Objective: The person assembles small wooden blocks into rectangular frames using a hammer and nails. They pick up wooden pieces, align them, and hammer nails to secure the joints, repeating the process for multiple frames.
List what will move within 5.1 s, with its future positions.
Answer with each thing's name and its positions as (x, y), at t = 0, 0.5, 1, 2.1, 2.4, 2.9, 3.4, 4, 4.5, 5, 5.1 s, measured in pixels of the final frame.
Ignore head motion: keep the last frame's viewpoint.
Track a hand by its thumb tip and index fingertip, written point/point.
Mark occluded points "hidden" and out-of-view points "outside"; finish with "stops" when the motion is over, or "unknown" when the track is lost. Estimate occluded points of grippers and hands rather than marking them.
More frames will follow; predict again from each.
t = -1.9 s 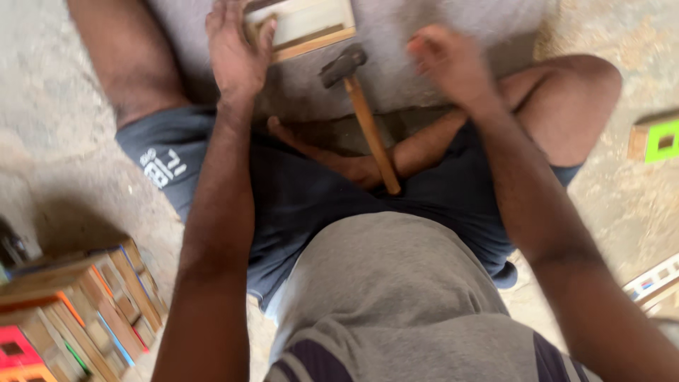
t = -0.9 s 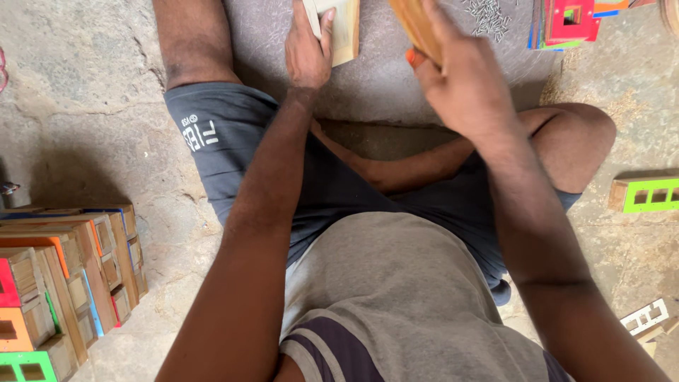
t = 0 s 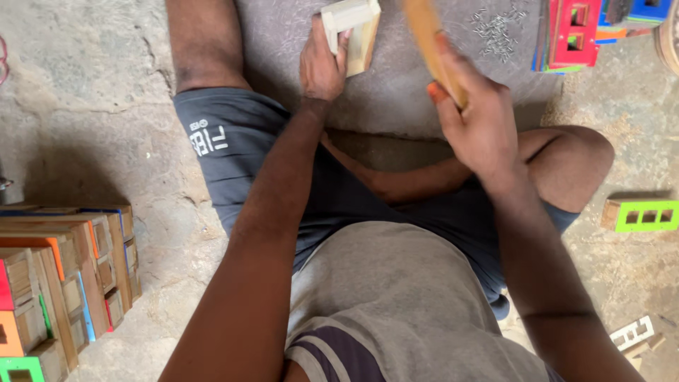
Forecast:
hammer with wooden handle: (426, 32) (387, 37) (441, 157) stops
pale wooden box frame: (353, 35) (351, 36) (343, 59) (343, 51) (343, 51) (347, 54) (346, 39) (351, 32) (367, 24) stops
red plate with three square holes: (575, 29) (575, 29) (575, 29) (539, 35) (351, 43) (347, 51) (346, 39) (352, 26) (372, 19) stops
left hand: (345, 32)/(325, 12) (346, 30)/(321, 7) (385, 84)/(367, 27) (288, 42)/(281, 20) (320, 70)/(303, 9) (311, 79)/(319, 30) (306, 64)/(303, 44) (384, 38)/outside outside (465, 26)/(463, 24) (478, 29)/(482, 9)
right hand: (432, 84)/(442, 28) (411, 102)/(419, 56) (455, 152)/(457, 143) (523, 70)/(528, 52) (382, 75)/(384, 35) (380, 76)/(378, 27) (377, 59)/(381, 39) (374, 52)/(384, 29) (385, 48)/(391, 17) (387, 51)/(396, 18) (384, 54)/(394, 21)

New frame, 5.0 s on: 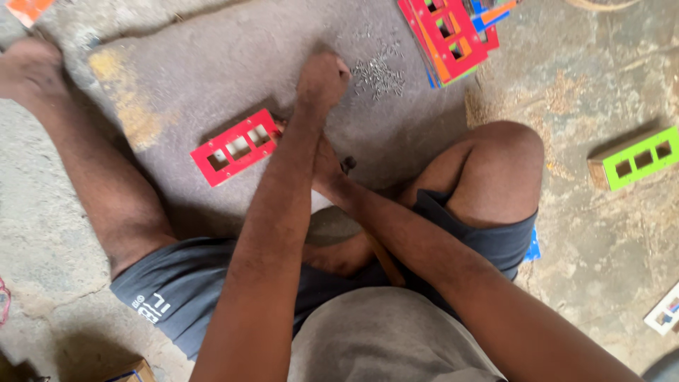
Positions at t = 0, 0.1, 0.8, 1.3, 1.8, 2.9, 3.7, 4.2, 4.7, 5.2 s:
hammer with wooden handle: (373, 242) (373, 242) (373, 242) (373, 242) (373, 242) (373, 242) (298, 164) (286, 175) (343, 181) (342, 169)
pale wooden box frame: (239, 149) (238, 150) (238, 144) (245, 138) (247, 127) (244, 140) hidden hidden (231, 147) (243, 132)
red plate with three square holes: (238, 146) (237, 148) (236, 142) (242, 136) (243, 124) (241, 138) (239, 140) (238, 141) (230, 146) (241, 130)
left hand: (352, 71)/(349, 70) (360, 74)/(354, 57) (349, 65)/(345, 61) (255, 126)/(257, 116) (251, 107)/(252, 95) (265, 145)/(263, 140) unknown
right hand: (271, 151)/(262, 124) (271, 155)/(262, 126) (293, 137)/(274, 113) (280, 144)/(277, 126) (286, 128)/(255, 95) (287, 154)/(284, 118) (325, 175)/(331, 161) (313, 187)/(319, 174) (356, 202)/(369, 199) (347, 196)/(359, 193)

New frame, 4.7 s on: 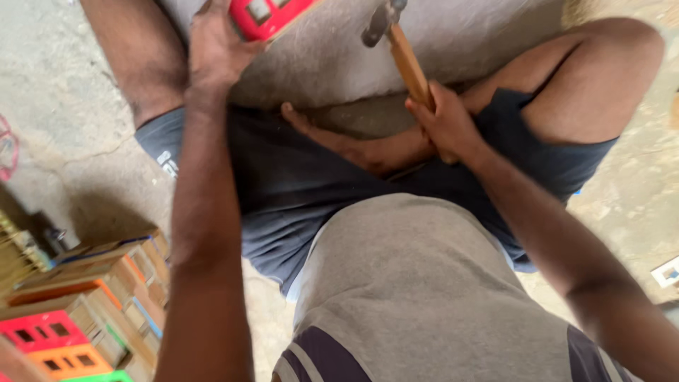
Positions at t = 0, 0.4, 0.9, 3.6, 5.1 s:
hammer with wooden handle: (406, 64) (411, 44) (411, 43) (382, 67) (407, 41)
pale wooden box frame: (271, 11) outside outside hidden (273, 12)
red plate with three square holes: (271, 8) outside outside outside (269, 9)
left hand: (270, 44)/outside outside outside outside (310, 35)/outside
right hand: (408, 99)/(421, 99) (398, 92)/(408, 94) (396, 83)/(402, 84) (401, 92)/(416, 95) (405, 75)/(417, 76)

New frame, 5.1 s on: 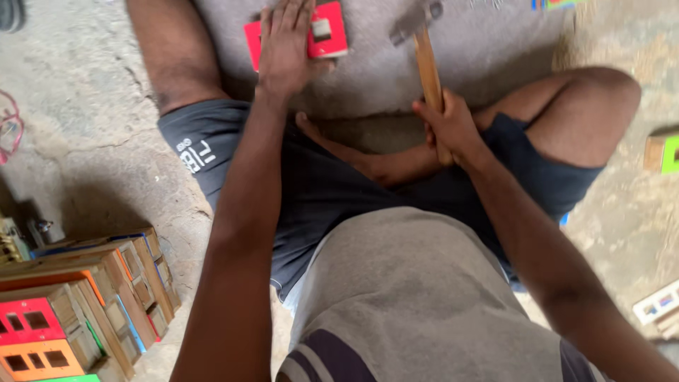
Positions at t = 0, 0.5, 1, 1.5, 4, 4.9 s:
hammer with wooden handle: (428, 72) (391, 75) (394, 86) (387, 84) (434, 37) (415, 94)
pale wooden box frame: (299, 38) (309, 28) outside stops
red plate with three square holes: (297, 35) (299, 31) (301, 22) (301, 22) hidden (328, 12)
left hand: (329, 63)/(306, 0) (333, 54)/outside (401, 2)/outside outside unknown
right hand: (415, 106)/(424, 108) (386, 102)/(391, 105) (386, 115)/(406, 81) (379, 108)/(392, 75) (415, 71)/(423, 52) (408, 114)/(414, 124)

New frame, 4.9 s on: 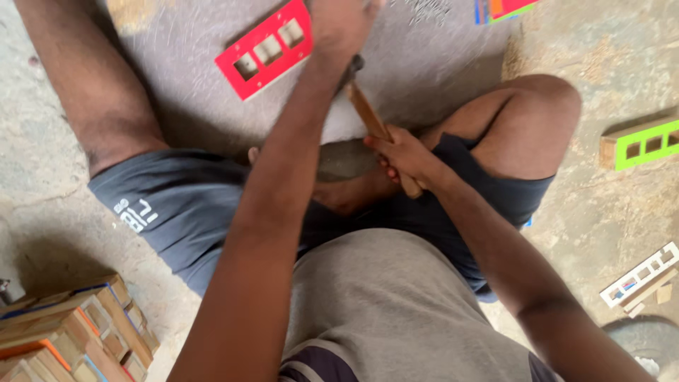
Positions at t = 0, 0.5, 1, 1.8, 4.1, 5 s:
hammer with wooden handle: (370, 119) (362, 117) (360, 107) (332, 98) (347, 124) (347, 124)
pale wooden box frame: (268, 50) (268, 50) (268, 50) hidden hidden outside
red plate with three square holes: (267, 48) (267, 48) (267, 48) (256, 74) outside outside
right hand: (365, 141)/(374, 148) (360, 135)/(366, 137) (359, 139)/(374, 137) (341, 136)/(347, 118) outside (640, 118)/(652, 143)

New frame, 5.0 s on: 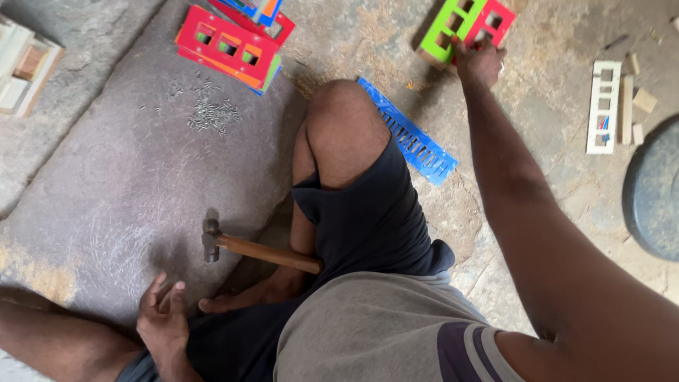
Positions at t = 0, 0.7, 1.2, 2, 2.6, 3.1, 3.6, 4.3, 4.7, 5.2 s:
hammer with wooden handle: (258, 250) (258, 250) (258, 250) (258, 250) (258, 250) (258, 250) (253, 230) (229, 205) (223, 187) (241, 204)
pale wooden box frame: (483, 32) hidden hidden hidden hidden (391, 113) (391, 113) (391, 113) (391, 113) hidden
red plate with three square holes: (487, 29) hidden hidden hidden hidden (424, 87) stops
wooden box frame with orange-brown base: hidden hidden hidden outside (9, 228) (137, 242) (137, 242) (141, 242) (146, 249) (140, 244)
left hand: (182, 281)/(165, 272) outside outside (75, 280)/(77, 268) (35, 314)/(38, 304) (51, 309)/(55, 310) (106, 273)/(104, 269) (129, 268)/(123, 269) (137, 274)/(129, 278) (129, 269)/(126, 269)
right hand: (451, 36)/(482, 38) (265, 153)/(256, 142) (273, 143)/(268, 131) outside (77, 197)/(50, 188) (205, 197)/(187, 186) (242, 228)/(247, 212) (213, 208)/(204, 182) (209, 191)/(203, 157) (237, 213)/(221, 186)

